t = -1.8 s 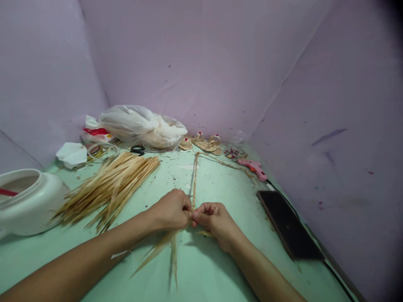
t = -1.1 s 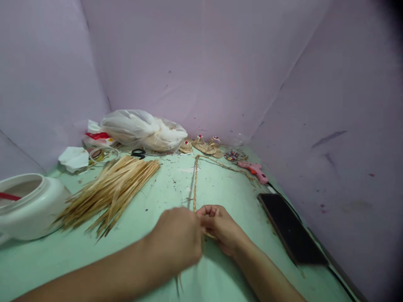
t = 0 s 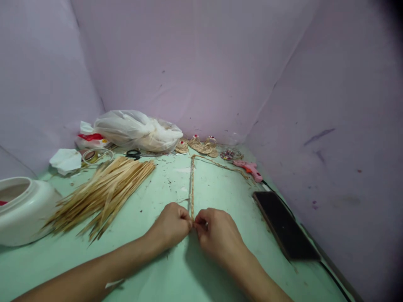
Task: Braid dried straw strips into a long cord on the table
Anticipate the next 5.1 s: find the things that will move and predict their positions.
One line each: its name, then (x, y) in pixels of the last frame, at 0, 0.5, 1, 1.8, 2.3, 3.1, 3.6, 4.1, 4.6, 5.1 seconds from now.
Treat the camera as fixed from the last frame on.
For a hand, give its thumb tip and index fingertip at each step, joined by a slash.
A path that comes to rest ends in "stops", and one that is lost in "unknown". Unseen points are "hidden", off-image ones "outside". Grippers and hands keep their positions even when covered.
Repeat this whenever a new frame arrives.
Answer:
left hand: (186, 227)/(187, 233) (188, 230)/(188, 234) (191, 228)/(187, 235) (184, 231)/(178, 237) (189, 268)/(193, 263) (184, 229)/(180, 234) (192, 230)/(188, 238) (191, 231)/(191, 241) (183, 236)/(180, 245) (184, 216)/(188, 216)
right hand: (200, 227)/(196, 230) (192, 247)/(188, 244) (188, 227)/(189, 228) (190, 225)/(192, 231) (188, 224)/(190, 228) (195, 228)/(192, 231) (194, 255)/(185, 244) (191, 221)/(193, 230) (189, 228)/(191, 235) (184, 228)/(191, 236)

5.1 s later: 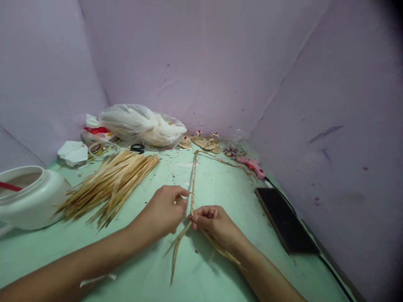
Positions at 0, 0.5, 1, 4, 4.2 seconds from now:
braided straw cord: (194, 175) (194, 175) (195, 176) (184, 147) (188, 148)
left hand: (189, 207)/(192, 208) (184, 222)/(182, 227) (188, 228)/(186, 234) (125, 128)/(117, 132) unknown
right hand: (189, 218)/(194, 227) (196, 224)/(191, 230) (189, 262)/(184, 253) (208, 155)/(207, 152) (206, 154)/(205, 161)

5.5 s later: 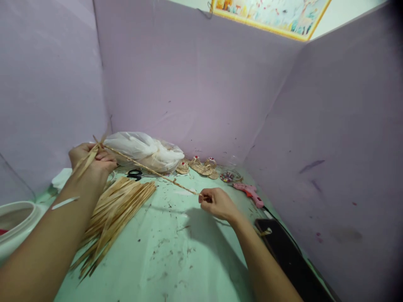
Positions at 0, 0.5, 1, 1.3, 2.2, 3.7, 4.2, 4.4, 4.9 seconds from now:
braided straw cord: (177, 184) (191, 148) (186, 181) (190, 170) (188, 188) (188, 196) (188, 185) (190, 185) (197, 185)
right hand: (207, 203)/(202, 205) (227, 164)/(224, 160) (181, 175)/(178, 178) (188, 172)/(189, 176) (186, 181)/(185, 178) (182, 191)/(185, 192) (188, 184)/(183, 182) (190, 185)/(188, 183) (198, 182)/(201, 177)

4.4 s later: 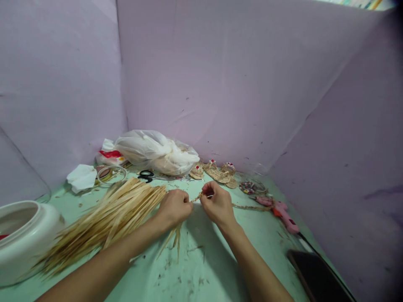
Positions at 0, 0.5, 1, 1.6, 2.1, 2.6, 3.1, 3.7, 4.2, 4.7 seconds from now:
braided straw cord: (205, 195) (213, 195) (214, 201) (211, 196) (211, 205) (226, 197) (232, 217) (232, 227) (230, 224) (230, 223)
left hand: (186, 207)/(186, 212) (203, 201)/(202, 204) (208, 190)/(205, 192) (203, 196)/(200, 198) (201, 195)/(200, 197) (203, 197)/(201, 195) (206, 194)/(204, 196) (206, 197)/(204, 199) (205, 195)/(203, 198) (212, 200)/(209, 199)
right hand: (206, 197)/(203, 193) (214, 192)/(218, 186) (213, 183)/(212, 180) (212, 197)/(213, 200) (212, 208)/(211, 212) (240, 199)/(235, 199) (209, 193)/(208, 194) (208, 201)/(207, 199) (209, 195)/(210, 198) (212, 198)/(214, 197)

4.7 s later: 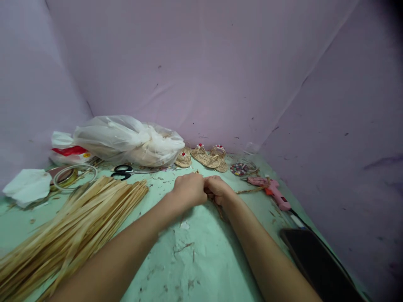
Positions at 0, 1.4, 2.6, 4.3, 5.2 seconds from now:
braided straw cord: (220, 211) (226, 205) (191, 179) (199, 180) (219, 213)
left hand: (200, 190)/(196, 188) (193, 188)/(192, 186) (191, 189)/(188, 188) unknown
right hand: (200, 187)/(201, 186) (189, 204)/(188, 203) (195, 189)/(194, 191) (200, 191)/(200, 190) (197, 164)/(198, 156)

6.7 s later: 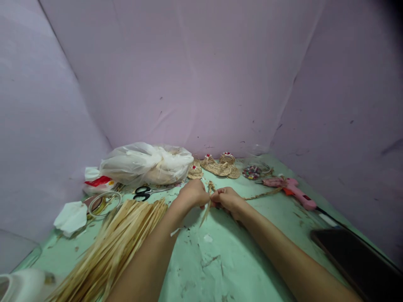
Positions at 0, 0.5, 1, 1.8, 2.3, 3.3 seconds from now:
braided straw cord: (212, 191) (213, 192) (212, 191) (241, 216) (212, 190) (213, 191)
left hand: (206, 204)/(206, 205) (208, 194)/(210, 196) (211, 204)/(212, 204) (209, 203)/(209, 203) (205, 205)/(206, 208) (157, 202)/(157, 205)
right hand: (213, 202)/(212, 203) (215, 201)/(215, 201) (215, 204)/(213, 204) (219, 189)/(216, 192) (212, 203)/(214, 205) (213, 205)/(216, 207)

